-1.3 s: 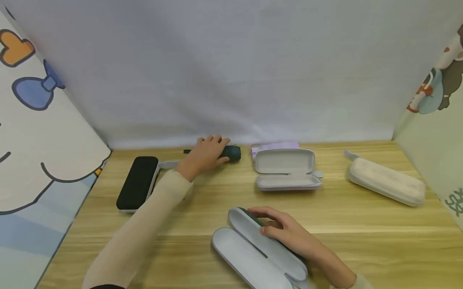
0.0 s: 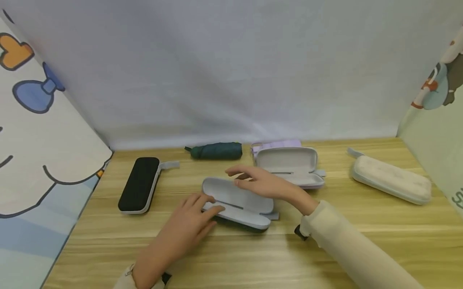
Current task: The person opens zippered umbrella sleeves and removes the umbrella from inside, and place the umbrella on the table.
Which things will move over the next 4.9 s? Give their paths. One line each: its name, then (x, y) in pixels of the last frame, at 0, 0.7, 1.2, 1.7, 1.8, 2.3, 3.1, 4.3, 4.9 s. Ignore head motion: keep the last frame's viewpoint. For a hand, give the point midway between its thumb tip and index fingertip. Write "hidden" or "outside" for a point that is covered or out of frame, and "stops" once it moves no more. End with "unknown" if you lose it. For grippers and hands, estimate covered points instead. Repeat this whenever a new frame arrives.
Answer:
dark green zippered case: (237, 206) (228, 200) (217, 189) stops
lavender zippered case: (289, 169) (288, 171) (291, 182) (291, 190) stops
black zippered case: (140, 185) (140, 185) (140, 185) (140, 185) (140, 185) (140, 183) (139, 185) (234, 232) (244, 236)
left hand: (217, 211) (216, 211) (208, 202) (203, 194) (197, 190) (153, 179) (145, 178) (224, 227) (236, 232)
right hand: (227, 175) (285, 185) (290, 197) (291, 204) (291, 205) (293, 203) (287, 218) (265, 235) (265, 242)

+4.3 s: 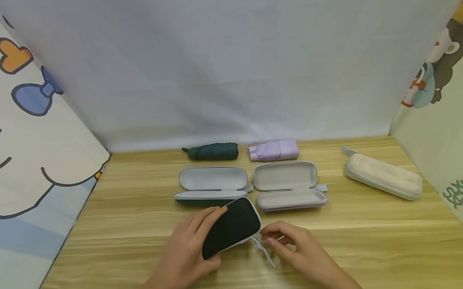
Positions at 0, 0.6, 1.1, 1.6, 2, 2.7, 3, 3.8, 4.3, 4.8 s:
black zippered case: (230, 229) (240, 232) (239, 233) (242, 242) (240, 245) (243, 253) (244, 258) (244, 257) (244, 253) (245, 251)
left hand: (220, 224) (232, 229) (232, 231) (234, 237) (231, 241) (238, 248) (239, 252) (240, 250) (251, 249) (254, 250)
right hand: (260, 232) (261, 239) (264, 236) (269, 243) (270, 243) (273, 241) (271, 240) (266, 248) (263, 250) (261, 247)

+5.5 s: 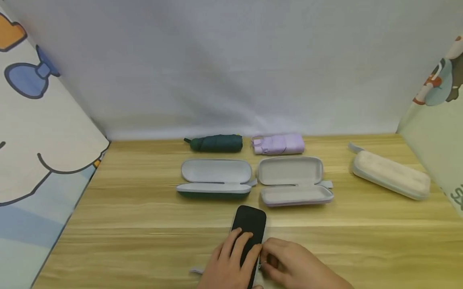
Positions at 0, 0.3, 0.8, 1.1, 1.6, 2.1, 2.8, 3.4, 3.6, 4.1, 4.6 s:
black zippered case: (246, 246) (245, 245) (245, 245) (244, 245) (244, 247) (246, 246) (244, 244) (239, 240) (238, 238) stops
left hand: (258, 253) (250, 250) (245, 254) (246, 255) (245, 256) (244, 255) (241, 253) (232, 246) (230, 245) (229, 240) (229, 240)
right hand: (256, 259) (256, 262) (253, 260) (255, 257) (261, 250) (266, 247) (269, 241) (274, 238) (273, 236) (273, 233) (272, 228)

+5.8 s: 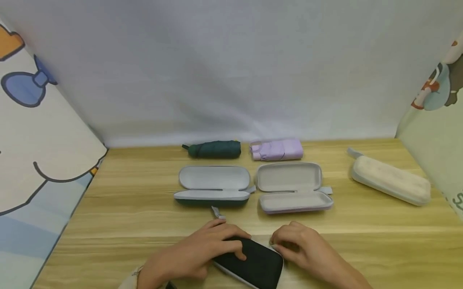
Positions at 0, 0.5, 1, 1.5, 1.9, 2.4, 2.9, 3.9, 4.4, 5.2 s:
black zippered case: (247, 258) (250, 264) (256, 264) (255, 265) (255, 265) (255, 265) (255, 265) (252, 264) (248, 265) (250, 255)
left hand: (221, 248) (226, 256) (235, 263) (231, 261) (231, 262) (231, 263) (242, 269) (239, 261) (235, 255) (238, 246)
right hand: (267, 240) (263, 245) (262, 249) (257, 242) (252, 238) (246, 233) (245, 233) (257, 248) (256, 253) (264, 230)

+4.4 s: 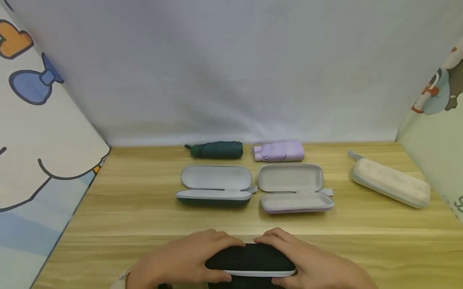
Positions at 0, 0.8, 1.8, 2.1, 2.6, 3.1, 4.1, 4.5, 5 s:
black zippered case: (250, 264) (252, 254) (250, 253) (247, 255) (245, 255) (243, 256) (246, 261) stops
black folded umbrella: (250, 283) (250, 283) (250, 274) (250, 276) (253, 279) (252, 278) (198, 256) (164, 237) (143, 209)
left hand: (236, 253) (240, 245) (261, 274) (262, 273) (261, 273) (260, 272) (207, 244) (175, 229) (152, 203)
right hand: (257, 252) (265, 230) (262, 231) (261, 231) (260, 233) (258, 236) (261, 235) stops

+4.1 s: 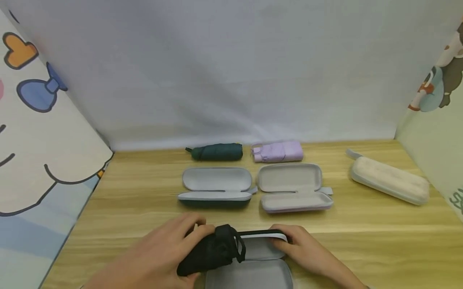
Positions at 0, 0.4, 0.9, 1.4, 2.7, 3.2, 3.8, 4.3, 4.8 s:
black zippered case: (247, 260) (249, 259) (250, 260) (250, 260) (249, 260) (245, 262) (222, 254) (198, 246) (190, 246)
black folded umbrella: (199, 254) (166, 237) (145, 210) (142, 180) (149, 161) (148, 161) stops
left hand: (208, 243) (177, 230) (155, 205) (149, 178) (160, 161) (157, 159) (146, 175) (149, 197) (166, 220)
right hand: (262, 235) (264, 234) (264, 234) (265, 235) (265, 235) (259, 236) (240, 227) (219, 219) (211, 218)

